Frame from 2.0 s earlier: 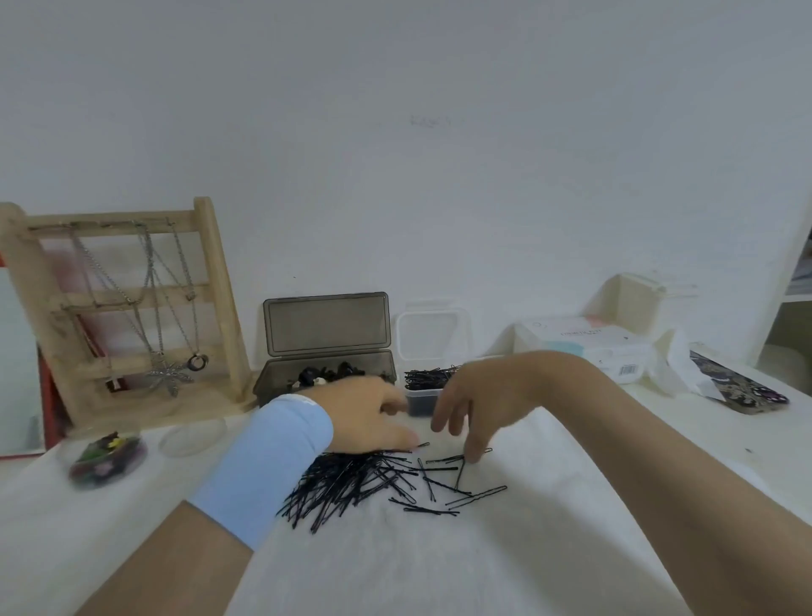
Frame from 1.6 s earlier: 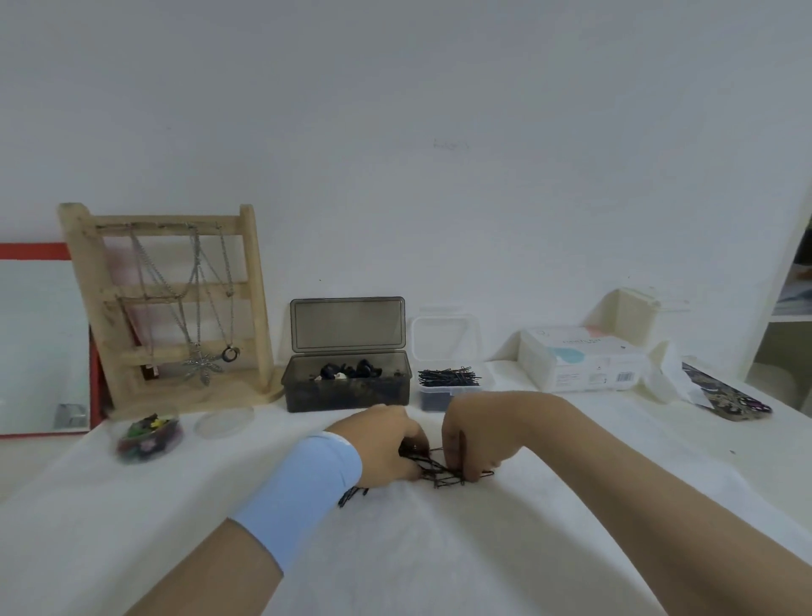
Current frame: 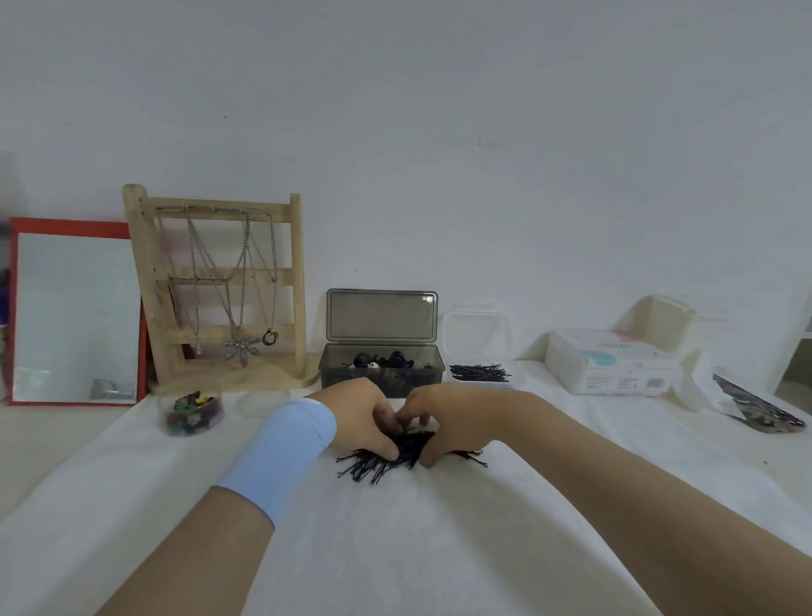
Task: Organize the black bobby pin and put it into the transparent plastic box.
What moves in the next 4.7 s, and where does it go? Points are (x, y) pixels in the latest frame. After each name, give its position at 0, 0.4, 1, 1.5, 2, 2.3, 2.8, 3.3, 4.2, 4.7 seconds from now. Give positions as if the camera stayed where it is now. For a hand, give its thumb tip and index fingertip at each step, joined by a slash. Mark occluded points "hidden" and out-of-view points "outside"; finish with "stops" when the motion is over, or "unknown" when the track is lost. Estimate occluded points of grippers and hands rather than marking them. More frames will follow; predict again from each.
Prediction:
bunch of black bobby pins: (409, 448) (410, 447) (421, 436) (452, 401) (446, 386) (455, 378) (449, 392) (451, 385) (482, 378) (467, 399)
left hand: (398, 452)/(401, 435) (394, 460)/(398, 440) (404, 441)/(397, 442) (398, 442)/(401, 425) (437, 396)/(426, 398) (429, 358)/(439, 337) (434, 371)/(441, 352) (435, 362)/(455, 358) (413, 408)/(417, 418) (446, 372)/(467, 354)
right hand: (419, 462)/(393, 427) (422, 455)/(404, 433) (436, 437)/(430, 428) (459, 405)/(462, 415) (438, 421)/(445, 413) (444, 389)/(450, 404) (438, 399)/(431, 417) (439, 395)/(435, 406) (463, 379)/(463, 383) (444, 392)/(444, 404)

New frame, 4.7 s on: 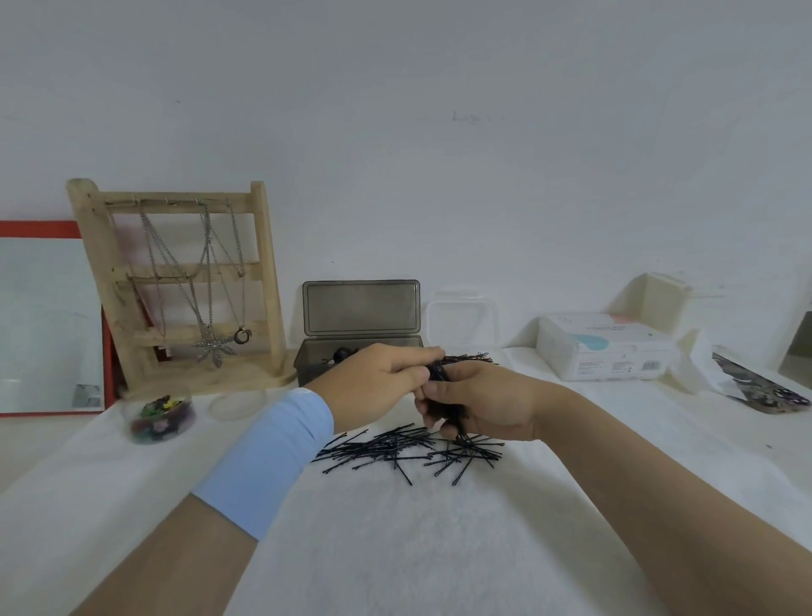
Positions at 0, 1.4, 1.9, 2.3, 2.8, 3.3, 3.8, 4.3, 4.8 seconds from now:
bunch of black bobby pins: (444, 394) (452, 338) (477, 359) (477, 359) hidden hidden hidden hidden hidden
bunch of black bobby pins: (403, 448) (403, 448) (403, 448) (403, 448) (403, 448) (403, 448) (416, 444) (408, 446) (429, 445)
left hand: (422, 366)/(445, 346) (413, 329)/(426, 309) (456, 362)/(462, 343) (464, 353)/(468, 313) (453, 362)/(451, 338) (424, 382)/(413, 371) (389, 453)/(404, 424) (360, 453)/(376, 432) (444, 484)/(404, 444)
right hand: (421, 386)/(421, 400) (461, 345)/(448, 344) (489, 337)/(467, 333) (492, 330)/(475, 332) (481, 358)/(474, 350) (468, 424)/(454, 407) (446, 452)/(437, 441) (431, 478)/(397, 435) (464, 464)/(442, 429)

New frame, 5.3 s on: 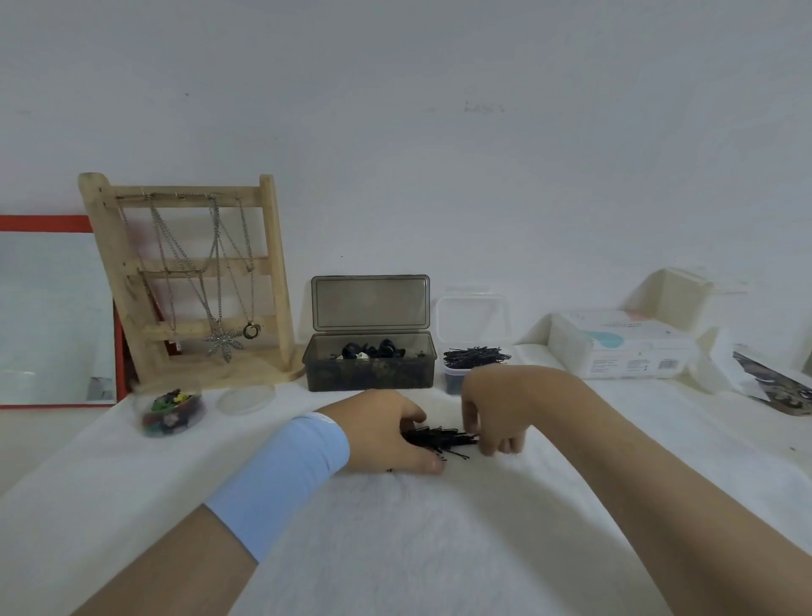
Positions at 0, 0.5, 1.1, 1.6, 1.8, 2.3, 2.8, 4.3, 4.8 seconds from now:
bunch of black bobby pins: (438, 439) (429, 441) (420, 444) (421, 433) (422, 424) (446, 377) (420, 364) (442, 373) (455, 336)
left hand: (439, 458)/(429, 412) (419, 455)/(430, 407) (413, 454)/(403, 424) (404, 450)/(402, 432) (405, 431)/(406, 423) (408, 398)/(411, 375) (435, 379)/(412, 372) (415, 348)/(433, 322) (414, 358)/(448, 364)
right hand: (487, 448)/(471, 435) (434, 471)/(425, 421) (436, 449)/(421, 438) (440, 427)/(433, 426) (439, 424)/(429, 423) (455, 393)/(434, 397) (430, 380)/(421, 393) (428, 358)/(427, 361) (445, 344)/(444, 320)

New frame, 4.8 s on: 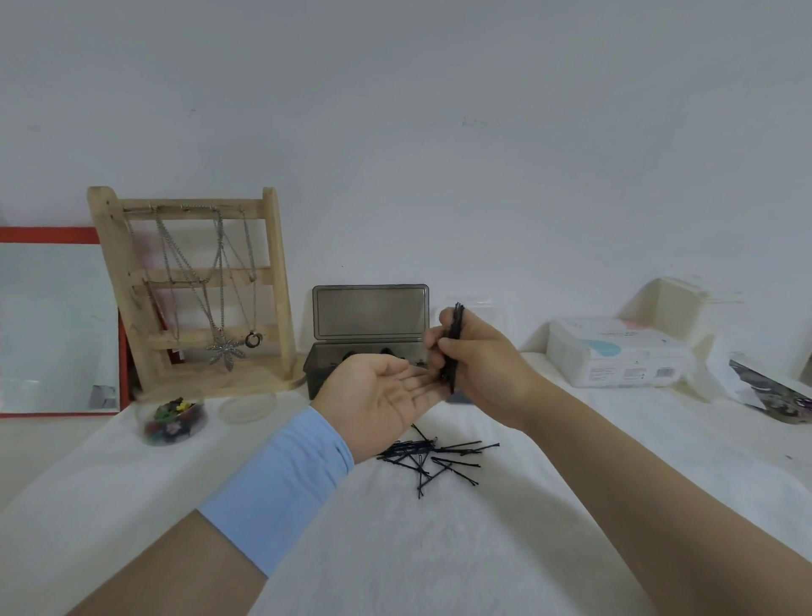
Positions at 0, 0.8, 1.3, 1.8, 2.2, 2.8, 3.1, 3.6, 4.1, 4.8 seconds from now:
bunch of black bobby pins: (453, 345) (469, 350) (491, 366) hidden hidden hidden hidden hidden hidden hidden
left hand: (413, 367)/(447, 373) (429, 341)/(442, 319) (479, 370)/(481, 350) (476, 386)/(471, 346) (477, 361)/(464, 365) (457, 352)/(465, 331) (472, 374)/(476, 347) (467, 374)/(453, 374) (461, 351)/(454, 337) (472, 361)/(480, 359)
right hand: (444, 353)/(442, 330) (474, 355)/(445, 348) (501, 351)/(477, 345) (520, 330)/(503, 338) (498, 331)/(479, 334) (489, 359)/(480, 358) (485, 354)/(476, 349) (461, 364)/(456, 366) (481, 318)/(480, 324) (475, 335)/(467, 338)

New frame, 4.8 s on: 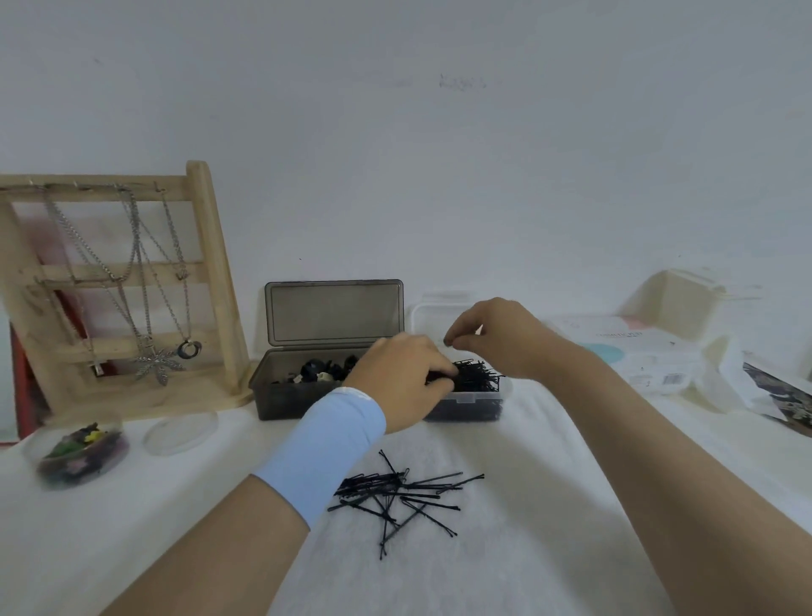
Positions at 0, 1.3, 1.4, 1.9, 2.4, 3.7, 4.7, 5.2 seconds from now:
bunch of black bobby pins: (392, 490) (364, 491) (364, 491) (371, 491) (387, 484) (367, 490) (380, 491) (395, 480)
left hand: (452, 373)/(461, 369) (289, 503)/(332, 477) (293, 495)/(337, 470) (375, 542)/(368, 472) (393, 523)/(388, 471) (330, 509)/(343, 469) (367, 503)/(381, 487) (380, 488)/(393, 479)
right hand: (456, 340)/(446, 343) (432, 507)/(421, 494) (421, 499)/(407, 494) (379, 520)/(363, 469) (423, 488)/(413, 486) (389, 504)/(377, 475) (389, 502)/(386, 487) (409, 493)/(405, 489)

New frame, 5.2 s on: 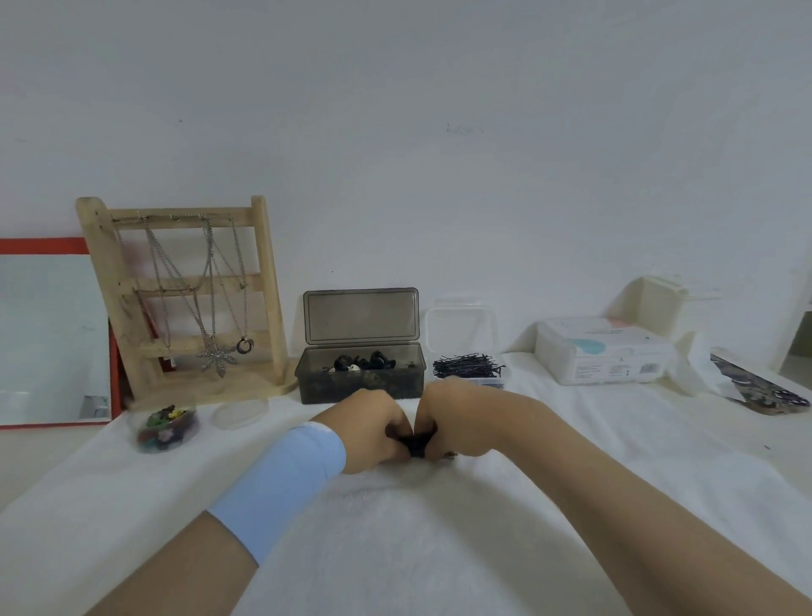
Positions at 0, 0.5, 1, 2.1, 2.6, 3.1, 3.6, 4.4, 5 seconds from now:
bunch of black bobby pins: (417, 445) (456, 332) (467, 360) (467, 360) hidden hidden hidden hidden hidden
single black bobby pin: hidden (434, 449) (434, 449) (434, 449) (468, 359) hidden hidden hidden hidden
left hand: (406, 449)/(416, 444) (450, 343)/(453, 338) (454, 346)/(454, 330) (446, 430)/(456, 424) (462, 358)/(466, 360) (462, 343)/(467, 330) (468, 377)/(472, 352) (478, 354)/(466, 315) (443, 349)/(448, 326)
right hand: (429, 452)/(425, 451) (476, 338)/(467, 346) (480, 336)/(468, 327) (495, 334)/(476, 331) (518, 332)/(500, 329) (493, 364)/(482, 362) (491, 330)/(487, 330) (489, 352)/(482, 348) (481, 320)/(467, 317)

